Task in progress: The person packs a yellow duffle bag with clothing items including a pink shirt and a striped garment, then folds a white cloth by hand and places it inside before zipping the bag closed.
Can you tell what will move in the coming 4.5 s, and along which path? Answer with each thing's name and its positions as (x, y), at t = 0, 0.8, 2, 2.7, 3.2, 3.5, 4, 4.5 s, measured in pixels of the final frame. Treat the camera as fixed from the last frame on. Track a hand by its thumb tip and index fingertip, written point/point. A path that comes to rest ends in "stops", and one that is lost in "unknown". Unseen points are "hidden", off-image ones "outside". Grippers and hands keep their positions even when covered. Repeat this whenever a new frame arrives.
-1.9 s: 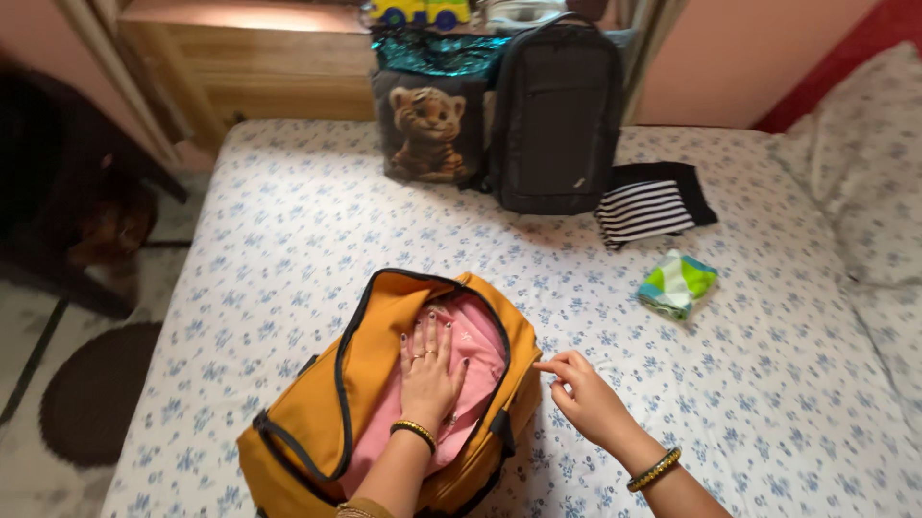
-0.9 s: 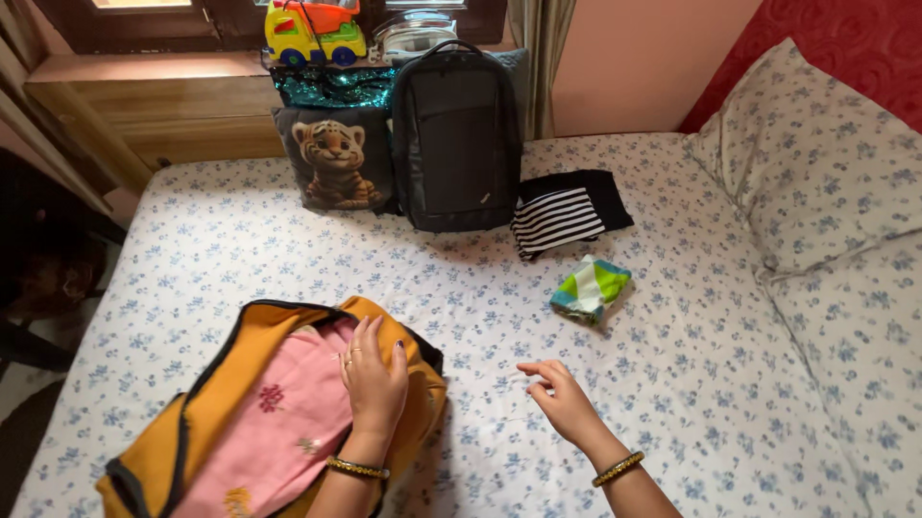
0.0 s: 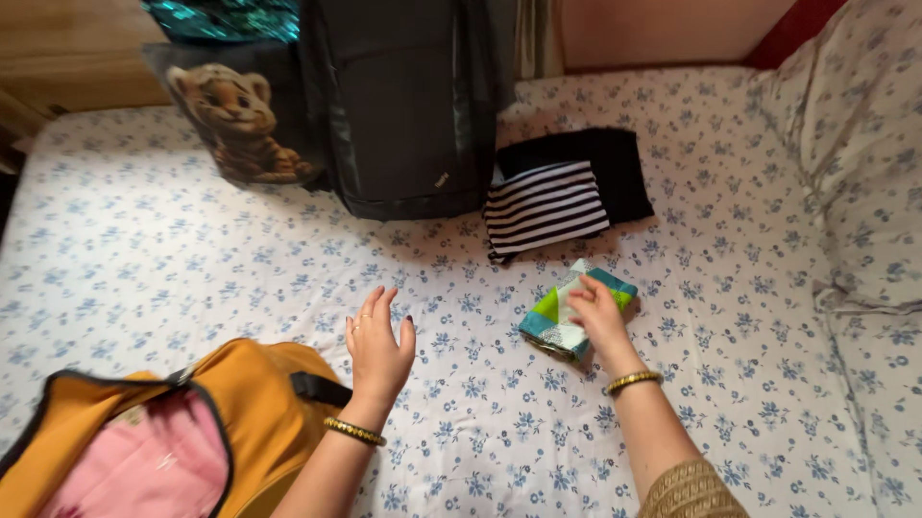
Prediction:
folded black garment: (598, 165) (584, 156) (558, 419) (504, 450) (516, 430) (465, 484) outside outside
black and white striped garment: (545, 209) (540, 206) outside outside stops
left hand: (407, 322)/(393, 292) (424, 385)/(410, 340) (390, 486)/(392, 459) outside outside outside outside/(218, 512) outside
right hand: (570, 299)/(580, 279) (565, 204)/(570, 212) outside/(536, 449) outside/(476, 463) (513, 471)/(500, 430) (502, 440)/(478, 407) outside (153, 516)/(221, 460)

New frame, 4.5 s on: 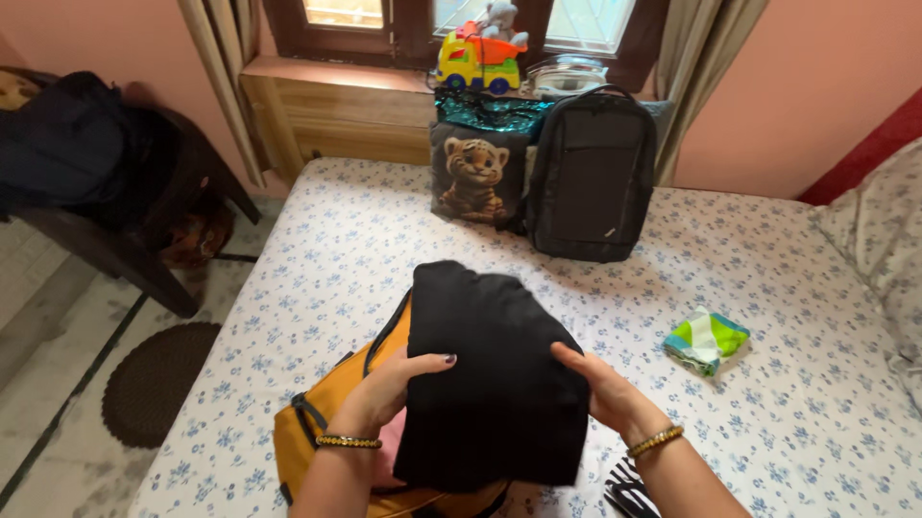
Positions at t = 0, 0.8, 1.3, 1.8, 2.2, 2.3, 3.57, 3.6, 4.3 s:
yellow duffle bag: (367, 424) (367, 424) (417, 424) (410, 421) (399, 419) (399, 419) (415, 407) (413, 407) (418, 395)
folded black garment: (490, 377) (422, 365) (418, 371) (418, 378) (424, 359) (440, 350) (517, 350) (502, 348) (425, 383)
left hand: (446, 359)/(460, 343) (363, 401)/(393, 382) (401, 451)/(420, 403) (394, 466)/(407, 417) (372, 383)/(388, 345) (387, 347)/(390, 311) (364, 279)/(356, 282) (361, 270)/(353, 272) (387, 291)/(377, 299)
right hand: (558, 347)/(541, 353) (530, 392)/(523, 384) (498, 375)/(510, 351) (509, 395)/(514, 404) (512, 391)/(513, 330) (495, 375)/(498, 314) (559, 315)/(533, 319) (550, 313)/(522, 317) (470, 429)/(489, 441)

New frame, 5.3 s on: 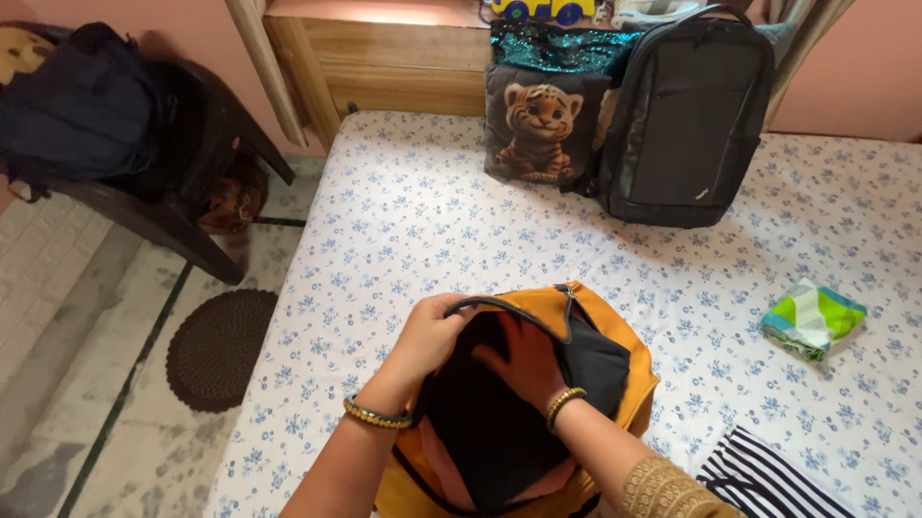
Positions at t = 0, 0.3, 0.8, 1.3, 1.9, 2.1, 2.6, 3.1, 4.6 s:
yellow duffle bag: (511, 410) (508, 402) (513, 404) (503, 409) (492, 414) (491, 423) (489, 424) (489, 431) (493, 422)
folded black garment: (511, 403) (505, 398) (512, 404) (539, 441) (546, 467) (574, 450) stops
black and white striped garment: (771, 482) (771, 482) (771, 482) (771, 482) (771, 482) (771, 482) (771, 482) (771, 482) outside
left hand: (472, 307)/(485, 311) (466, 302)/(478, 308) (474, 313)/(481, 320) (520, 410)/(521, 408) (500, 470)/(516, 447) (528, 495)/(515, 449) (530, 481)/(520, 432) (512, 469)/(543, 435) (667, 456)/(663, 418)
right hand: (473, 351)/(499, 308) (497, 340)/(514, 304) (466, 384)/(462, 341) (435, 438)/(439, 406) (560, 405)/(563, 366) (581, 402)/(604, 354) (595, 441)/(593, 421) (607, 389)/(624, 395) (760, 515)/(775, 478)

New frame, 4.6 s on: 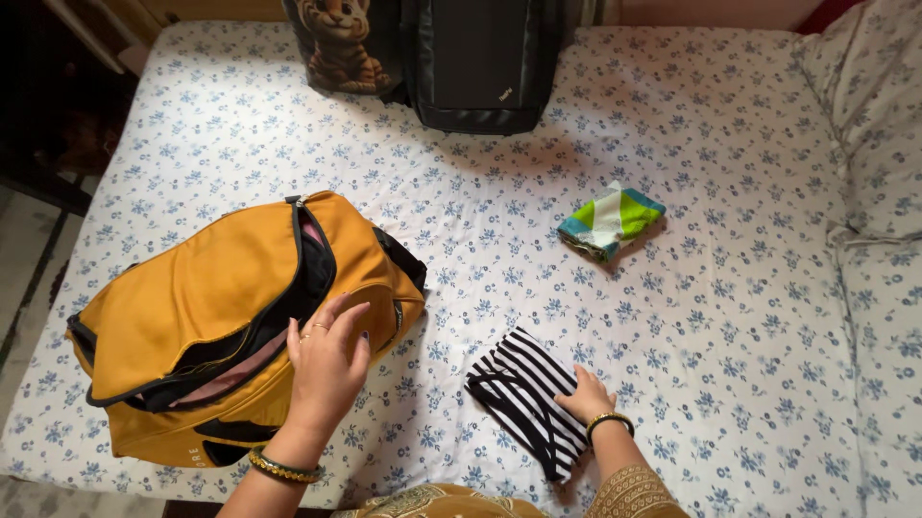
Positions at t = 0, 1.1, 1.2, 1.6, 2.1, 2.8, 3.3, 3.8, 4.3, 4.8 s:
yellow duffle bag: (245, 328) (245, 328) (245, 328) (254, 330) (263, 331) (279, 325) stops
black and white striped garment: (533, 400) (493, 315) (483, 325) (453, 308) (428, 301) (244, 257) (253, 279) (244, 289) (245, 299) (256, 296)
left hand: (364, 341)/(362, 306) (273, 344)/(240, 300) (270, 337)/(235, 297) (228, 366)/(217, 310) (131, 263)/(148, 257) (150, 216)/(141, 203) (200, 305)/(180, 305) (198, 320)/(136, 306) (254, 314)/(207, 286) (260, 321)/(229, 290)
right hand: (557, 398)/(579, 366) (523, 302)/(518, 298) (513, 298)/(509, 296) (486, 284)/(486, 278) (459, 279)/(464, 275) (289, 261)/(293, 255) (331, 266)/(340, 272) (334, 271)/(378, 245) (264, 289)/(270, 242) (270, 296)/(274, 244)

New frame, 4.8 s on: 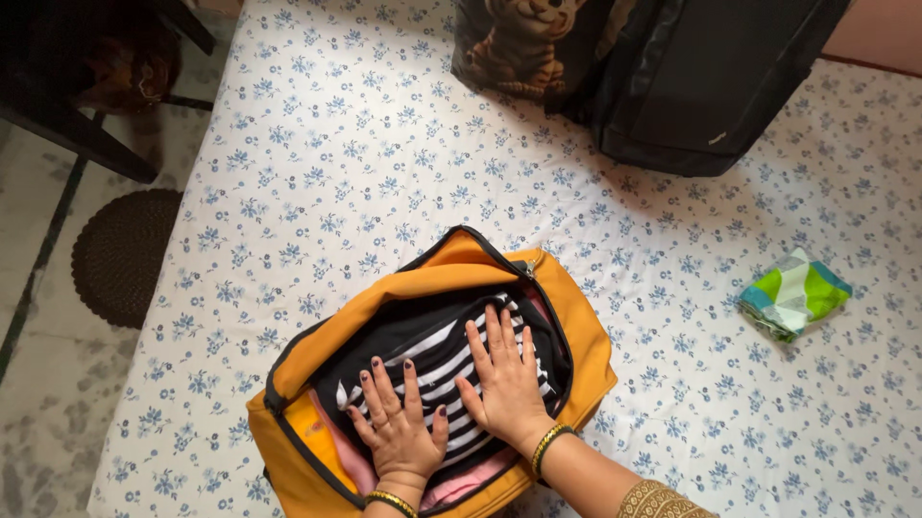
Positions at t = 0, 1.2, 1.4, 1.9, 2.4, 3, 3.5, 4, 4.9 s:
green, white and teal cloth: (795, 295) (795, 295) (795, 295) (795, 295) (795, 295) (795, 295) (795, 295) (818, 322) (673, 434)
left hand: (439, 404)/(406, 362) (379, 287)/(359, 276) (374, 277)/(364, 291) (376, 278)/(349, 273) (509, 351)/(512, 330) (649, 392)/(640, 374) (646, 370)/(635, 357) (674, 378)/(662, 365) (646, 451)/(686, 431)
right hand: (458, 380)/(472, 321) (521, 401)/(526, 394) (537, 421)/(545, 416) (540, 446)/(562, 448) (621, 449)/(619, 435) (740, 418)/(744, 399) (736, 372)/(736, 349) (793, 342)/(803, 329) outside/(913, 479)

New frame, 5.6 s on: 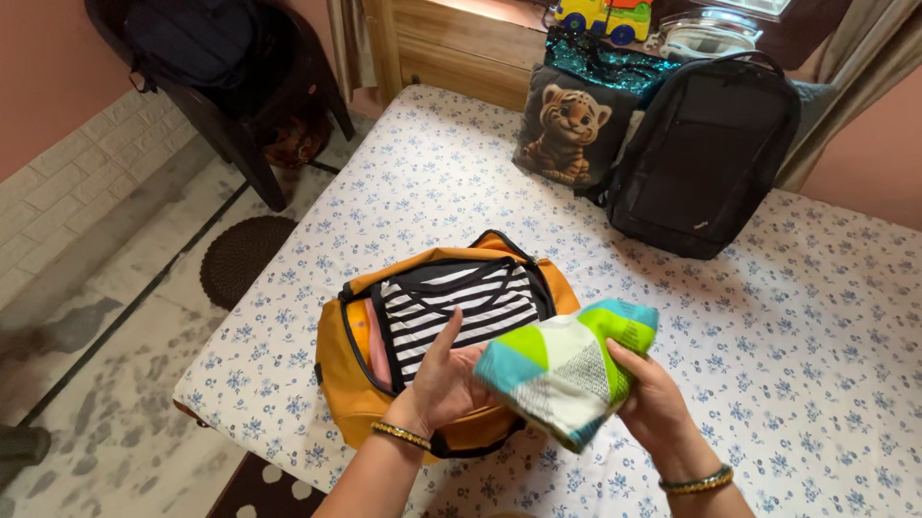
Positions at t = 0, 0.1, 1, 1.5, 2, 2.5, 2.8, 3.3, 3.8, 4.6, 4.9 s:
yellow duffle bag: (447, 348) (447, 348) (447, 348) (447, 348) (447, 348) (466, 339) (471, 338) stops
green, white and teal cloth: (566, 370) (550, 368) (495, 337) (462, 338) (459, 320) (410, 325) (392, 344) (376, 337) (386, 345) (378, 330) (390, 331)
left hand: (466, 314)/(527, 344) (470, 313)/(521, 341) (445, 335)/(461, 317) (421, 302)/(429, 303) (445, 341)/(425, 312) (381, 355)/(361, 323) (381, 358)/(339, 337) (371, 365)/(345, 333) (353, 328)/(334, 287) (352, 352)/(327, 307) (359, 340)/(346, 342)
right hand: (616, 344)/(594, 337) (595, 340)/(576, 337) (533, 363)/(525, 333) (502, 325)/(491, 329) (465, 311)/(471, 309) (419, 312)/(412, 306) (395, 332)/(397, 313) (383, 358)/(366, 325) (397, 376)/(376, 340) (382, 371)/(370, 352) (383, 371)/(369, 349)

